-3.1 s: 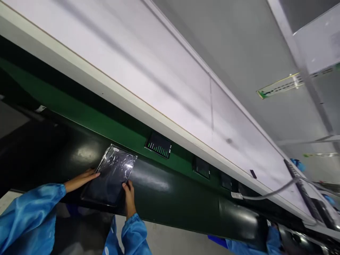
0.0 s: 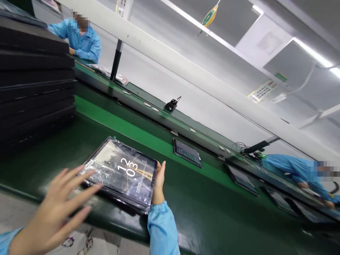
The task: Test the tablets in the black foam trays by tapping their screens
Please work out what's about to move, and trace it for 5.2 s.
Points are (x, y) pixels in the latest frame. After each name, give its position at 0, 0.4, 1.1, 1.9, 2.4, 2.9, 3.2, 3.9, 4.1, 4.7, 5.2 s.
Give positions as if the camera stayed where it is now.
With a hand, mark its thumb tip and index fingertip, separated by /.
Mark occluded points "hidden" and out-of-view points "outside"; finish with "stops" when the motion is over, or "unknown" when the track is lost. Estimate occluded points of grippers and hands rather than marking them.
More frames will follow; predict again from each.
black tablet with protective film: (122, 172) (125, 175) (123, 172) (118, 170) (114, 169) (113, 170) (114, 170) (116, 170) (118, 171) (116, 172) (115, 170)
left hand: (86, 208)/(97, 185) (120, 174)/(122, 172) (96, 155)/(100, 147) unknown

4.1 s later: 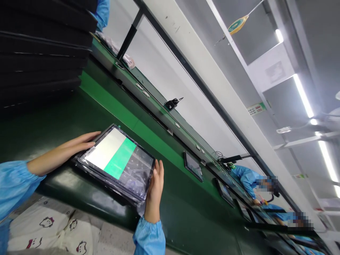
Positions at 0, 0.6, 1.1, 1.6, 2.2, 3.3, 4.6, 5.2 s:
black tablet with protective film: (119, 161) (118, 161) (117, 159) (116, 158) (115, 157) (114, 157) (118, 160) (145, 123)
left hand: (92, 140)/(99, 132) (88, 136)/(98, 133) (88, 137)/(99, 134) (89, 139)/(99, 133) (87, 136)/(99, 133) (81, 133)/(98, 134) (88, 140)/(100, 133) (139, 105)/(139, 110)
right hand: (156, 167)/(161, 159) (128, 148)/(128, 132) (128, 147)/(128, 133) (135, 155)/(139, 133) (131, 149)/(135, 132) (135, 150)/(135, 139) (153, 191)/(151, 174) (172, 134)/(164, 130)

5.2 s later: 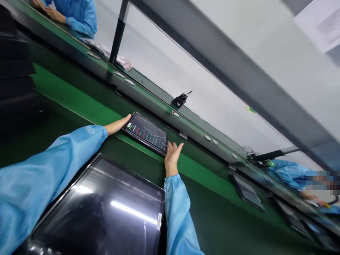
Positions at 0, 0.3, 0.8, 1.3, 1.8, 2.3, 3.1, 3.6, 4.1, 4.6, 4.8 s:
black tablet with protective film: (147, 133) (183, 167) stops
black tablet with protective film: (106, 211) (106, 211) (102, 203) (115, 210) (108, 206) (110, 207) (111, 204) (106, 206) (101, 215) (95, 204) (96, 202)
left hand: (134, 112)/(137, 117) (117, 127)/(121, 134) (106, 153)/(106, 154) (79, 214)/(98, 196) outside/(123, 250) (92, 175)/(95, 147) (62, 190)/(72, 164) (99, 159)/(107, 151) (106, 145)/(109, 155) (97, 141)/(102, 153) (98, 139)/(102, 154)
right hand: (185, 142)/(173, 137) (179, 157)/(180, 153) (163, 208)/(160, 188) (168, 185)/(155, 177) (164, 185)/(150, 180) (166, 185)/(151, 180) (166, 187)/(153, 177) (166, 191)/(155, 186) (167, 189)/(153, 188) (162, 194)/(161, 182) (146, 226)/(157, 198)

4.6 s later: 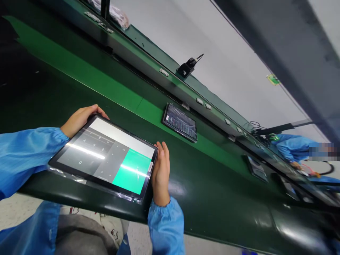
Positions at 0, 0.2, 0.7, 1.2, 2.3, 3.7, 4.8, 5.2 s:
black tablet with protective film: (105, 156) (104, 158) (98, 158) (97, 156) (97, 153) (102, 157) (144, 101) (149, 108)
left hand: (100, 104)/(106, 117) (101, 102)/(107, 118) (103, 103)/(111, 120) (106, 110)/(111, 119) (95, 111)/(112, 111) (71, 137)/(80, 118) (121, 78)/(123, 78) (116, 97)/(118, 110)
right hand: (161, 151)/(160, 144) (146, 172)/(156, 155) (142, 176)/(155, 156) (150, 173)/(156, 159) (143, 173)/(154, 156) (158, 178)/(156, 165) (177, 109)/(170, 105) (152, 152)/(162, 138)

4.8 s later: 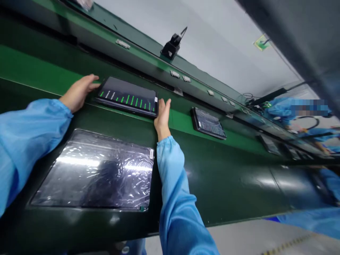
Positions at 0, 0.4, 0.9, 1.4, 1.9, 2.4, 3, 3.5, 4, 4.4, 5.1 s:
black tablet with protective film: (129, 96) (174, 132) stops
black tablet with protective film: (100, 170) (100, 170) (98, 173) (97, 195) (109, 197) (107, 188) (112, 194) (109, 166) (108, 156) (110, 161) (110, 161)
left hand: (92, 71)/(97, 71) (91, 100)/(101, 115) (91, 109)/(102, 122) (60, 143)/(79, 148) outside/(53, 247) outside/(159, 227) (93, 150)/(105, 136) (62, 120)/(80, 125) (71, 125)/(80, 113) (80, 133)/(77, 116) (90, 139)/(90, 120)
right hand: (171, 97)/(162, 94) (153, 156)/(161, 136) (133, 210)/(147, 178) (150, 211)/(160, 185) (153, 141)/(138, 133) (158, 151)/(146, 143) (149, 207)/(151, 184) (153, 159)/(156, 146) (155, 160)/(160, 146) (154, 165)/(159, 145) (148, 173)/(160, 144)

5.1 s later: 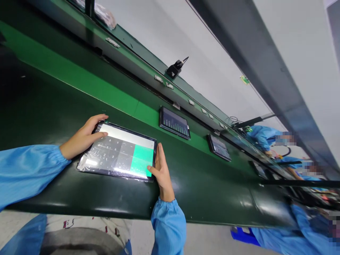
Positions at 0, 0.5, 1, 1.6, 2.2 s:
left hand: (107, 131)/(108, 116) (107, 135)/(110, 117) (106, 131)/(108, 115) (106, 149)/(101, 122) (95, 150)/(95, 129)
right hand: (148, 164)/(159, 144) (149, 164)/(158, 144) (147, 163)/(160, 143) (153, 162)/(161, 150) (154, 167)/(160, 157)

